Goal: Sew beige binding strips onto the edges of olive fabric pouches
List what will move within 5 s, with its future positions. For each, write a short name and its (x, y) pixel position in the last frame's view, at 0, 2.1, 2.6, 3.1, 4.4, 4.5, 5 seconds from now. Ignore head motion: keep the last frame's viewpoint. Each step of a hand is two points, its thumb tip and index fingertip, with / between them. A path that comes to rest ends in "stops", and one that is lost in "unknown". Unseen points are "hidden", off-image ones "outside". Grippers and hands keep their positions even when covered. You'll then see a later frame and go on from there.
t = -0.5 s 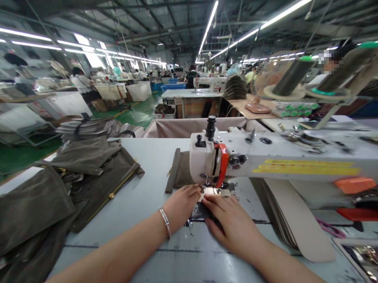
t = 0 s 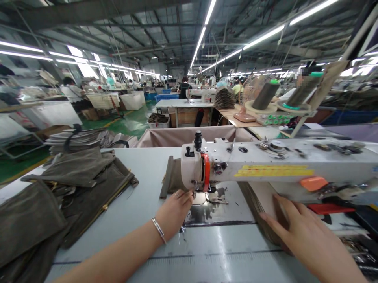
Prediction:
olive zippered pouch: (27, 219) (27, 219) outside (96, 239) (175, 246) stops
beige rounded strip: (270, 203) (198, 237) (197, 236) (196, 234) (207, 249) stops
left hand: (189, 205)/(196, 200) (194, 216)/(200, 205) (67, 230)/(82, 203) outside/(122, 251) (191, 198)/(192, 199) (190, 197)/(192, 198) (193, 206)/(195, 202)

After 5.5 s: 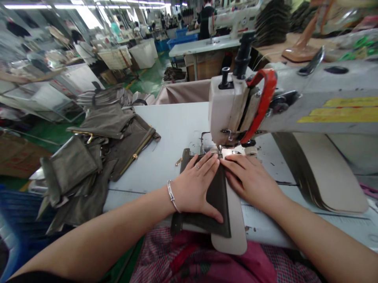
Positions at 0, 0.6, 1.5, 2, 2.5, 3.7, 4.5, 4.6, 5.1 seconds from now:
olive zippered pouch: (204, 197) (201, 196) (194, 198) (197, 196) (201, 194) (201, 181) (200, 165) (199, 163) (199, 151)
beige rounded strip: (234, 208) (234, 205) (230, 196) (230, 195) (230, 194) (230, 189) (230, 177) (229, 175) (228, 168)
left hand: (228, 218)/(224, 163) (223, 186)/(222, 161) (224, 185)/(222, 160) unknown

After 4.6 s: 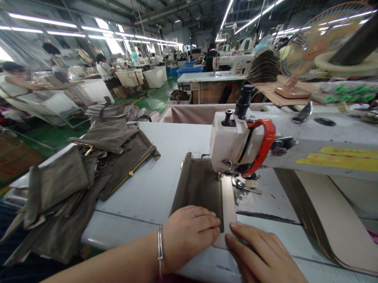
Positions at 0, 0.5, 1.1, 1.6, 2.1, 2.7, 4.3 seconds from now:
olive zippered pouch: (198, 191) (199, 178) (199, 165) (198, 157) (199, 155) (196, 155) hidden
beige rounded strip: (229, 204) (228, 196) (226, 188) (224, 182) (224, 182) (224, 181) hidden
beige rounded strip: (338, 218) (338, 218) (338, 218) (338, 218) (338, 218) (338, 218) (337, 207)
left hand: (217, 238)/(224, 232) (219, 219)/(222, 216) (218, 201)/(219, 198) (217, 190)/(219, 187) (215, 187)/(220, 185) (213, 184)/(220, 182) (199, 184)/(207, 176)
right hand: (245, 256)/(230, 238) (241, 242)/(228, 223) (232, 225)/(224, 205) (230, 210)/(224, 190) (228, 208)/(224, 187) (227, 207)/(224, 187) (328, 225)/(359, 203)

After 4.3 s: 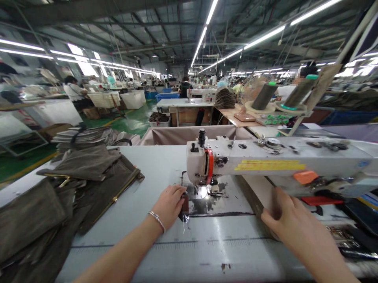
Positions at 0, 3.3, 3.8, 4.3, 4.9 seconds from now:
olive zippered pouch: (27, 216) (27, 216) (15, 221) (139, 220) (154, 240)
beige rounded strip: (266, 195) (202, 214) (200, 220) (199, 227) (203, 234)
left hand: (182, 198)/(188, 190) (202, 215)/(202, 198) (50, 231)/(56, 213) (123, 263)/(138, 240) (173, 194)/(170, 193)

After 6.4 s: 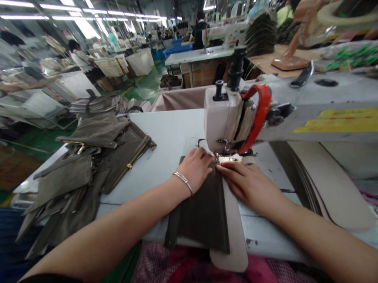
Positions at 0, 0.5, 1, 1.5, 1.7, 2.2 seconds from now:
olive zippered pouch: (200, 206) (199, 209) (201, 208) (201, 216) (200, 214) (200, 210)
left hand: (213, 175)/(214, 170) (219, 271)/(231, 261) (222, 277)/(232, 264) (217, 182)/(220, 171) stops
right hand: (229, 184)/(218, 170) (231, 197)/(221, 184) (231, 197)/(221, 183) (232, 197)/(222, 183) (232, 198)/(221, 182) (233, 196)/(222, 180)

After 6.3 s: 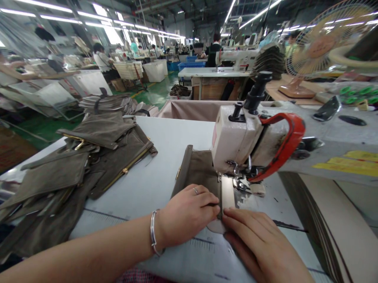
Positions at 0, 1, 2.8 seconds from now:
olive zippered pouch: (198, 175) (198, 162) (193, 155)
beige rounded strip: (227, 197) (227, 187) (221, 181)
left hand: (218, 219)/(221, 213) (217, 204)/(219, 202) (214, 191)/(222, 185)
right hand: (235, 237)/(224, 221) (231, 221)/(221, 201) (309, 233)/(308, 218)

